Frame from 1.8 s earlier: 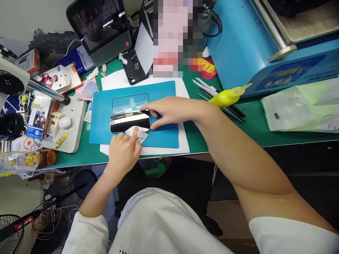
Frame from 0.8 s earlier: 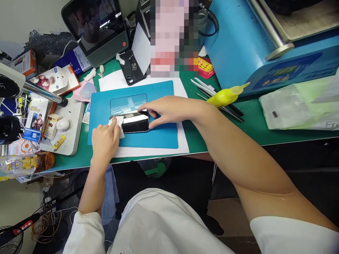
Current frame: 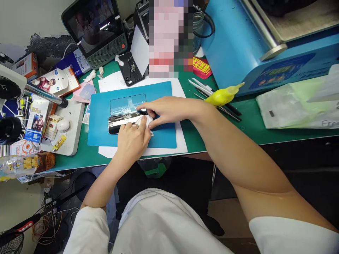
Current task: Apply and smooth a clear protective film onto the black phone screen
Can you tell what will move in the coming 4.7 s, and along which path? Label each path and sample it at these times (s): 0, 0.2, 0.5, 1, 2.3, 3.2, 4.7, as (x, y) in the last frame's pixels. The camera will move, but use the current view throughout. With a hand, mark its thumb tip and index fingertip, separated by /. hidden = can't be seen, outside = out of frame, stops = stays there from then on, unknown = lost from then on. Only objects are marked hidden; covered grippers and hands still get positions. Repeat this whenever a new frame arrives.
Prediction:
small white cleaning wipe: (146, 123) (140, 132) (118, 132) (115, 132) (143, 128) (102, 119) hidden
left hand: (146, 128)/(143, 118) (138, 136)/(136, 125) (118, 135)/(114, 128) (113, 134)/(110, 128) (146, 133)/(142, 122) (102, 105)/(104, 107) (106, 106)/(109, 107)
right hand: (146, 128)/(136, 113) (147, 128)/(136, 114) (146, 128)/(136, 114) (145, 128)/(135, 113) (147, 133)/(134, 112) (143, 112)/(135, 90) (135, 100)/(143, 103)

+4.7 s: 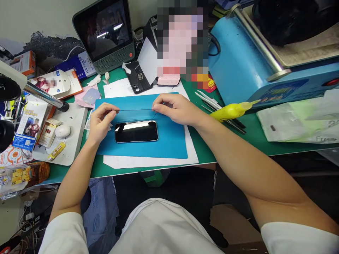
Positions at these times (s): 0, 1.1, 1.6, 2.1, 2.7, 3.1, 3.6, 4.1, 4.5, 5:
clear screen protector film: (135, 115) (134, 128) (137, 130) stops
left hand: (115, 112)/(117, 113) (128, 145)/(125, 118) (126, 142)/(127, 123) stops
right hand: (149, 108)/(154, 111) (149, 137)/(140, 121) (150, 122)/(144, 121) (153, 120)/(152, 124) (153, 122)/(153, 123) stops

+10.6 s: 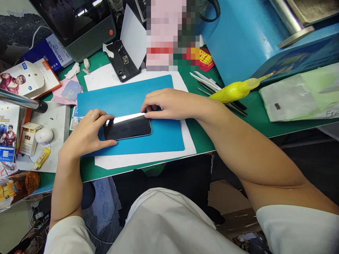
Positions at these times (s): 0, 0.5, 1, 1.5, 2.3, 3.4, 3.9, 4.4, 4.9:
left hand: (116, 142)/(115, 119) (116, 141)/(115, 119) (116, 141)/(115, 119) (116, 141)/(115, 119) (114, 139)/(112, 121) (114, 140)/(109, 122) (114, 139)/(110, 122) (109, 145)/(105, 124) (112, 143)/(107, 123)
right hand: (144, 117)/(144, 117) (144, 116)/(143, 117) (144, 117)/(143, 117) (144, 117)/(143, 117) (143, 109)/(138, 112) (139, 111)/(142, 115) stops

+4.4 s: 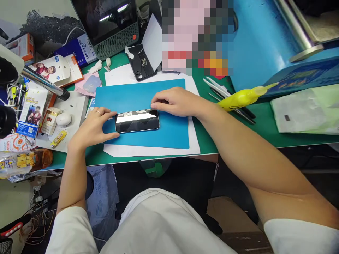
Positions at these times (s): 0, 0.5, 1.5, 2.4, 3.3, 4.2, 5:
small white cleaning wipe: hidden hidden (116, 128) (115, 124) (114, 124) (116, 121) (129, 118)
left hand: (119, 134)/(118, 115) (122, 133)/(119, 115) (114, 130)/(117, 130) (121, 133)/(118, 123) (115, 134)/(117, 123) (118, 132)/(121, 121) (137, 131)/(134, 118)
right hand: (150, 107)/(151, 111) (150, 107)/(151, 111) (149, 109)/(151, 112) (149, 109)/(151, 111) (149, 108)/(151, 111) (148, 108)/(151, 112) (147, 116)/(150, 113)

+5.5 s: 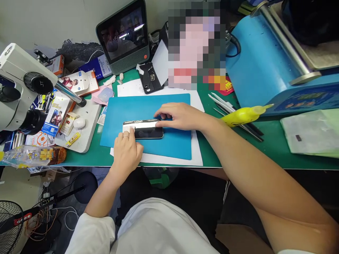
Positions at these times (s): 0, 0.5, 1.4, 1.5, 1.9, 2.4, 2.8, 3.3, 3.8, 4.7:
small white cleaning wipe: (128, 128) (128, 128) (130, 125) (129, 127) (132, 124) (123, 123) (122, 125) (121, 125) (122, 125) (130, 127)
left hand: (133, 141)/(132, 128) (132, 139)/(132, 127) (134, 136)/(135, 124) (133, 139)/(134, 127) (135, 136)/(135, 124) (127, 132)/(127, 121) (124, 135)/(125, 124) (124, 136)/(124, 124) (124, 137)/(125, 125) (127, 137)/(135, 127)
right hand: (154, 125)/(155, 121) (154, 125)/(155, 120) (154, 125)/(155, 121) (154, 125)/(155, 121) (154, 125)/(155, 121) (154, 136)/(152, 121) (153, 126)/(153, 122) (153, 125)/(153, 121) stops

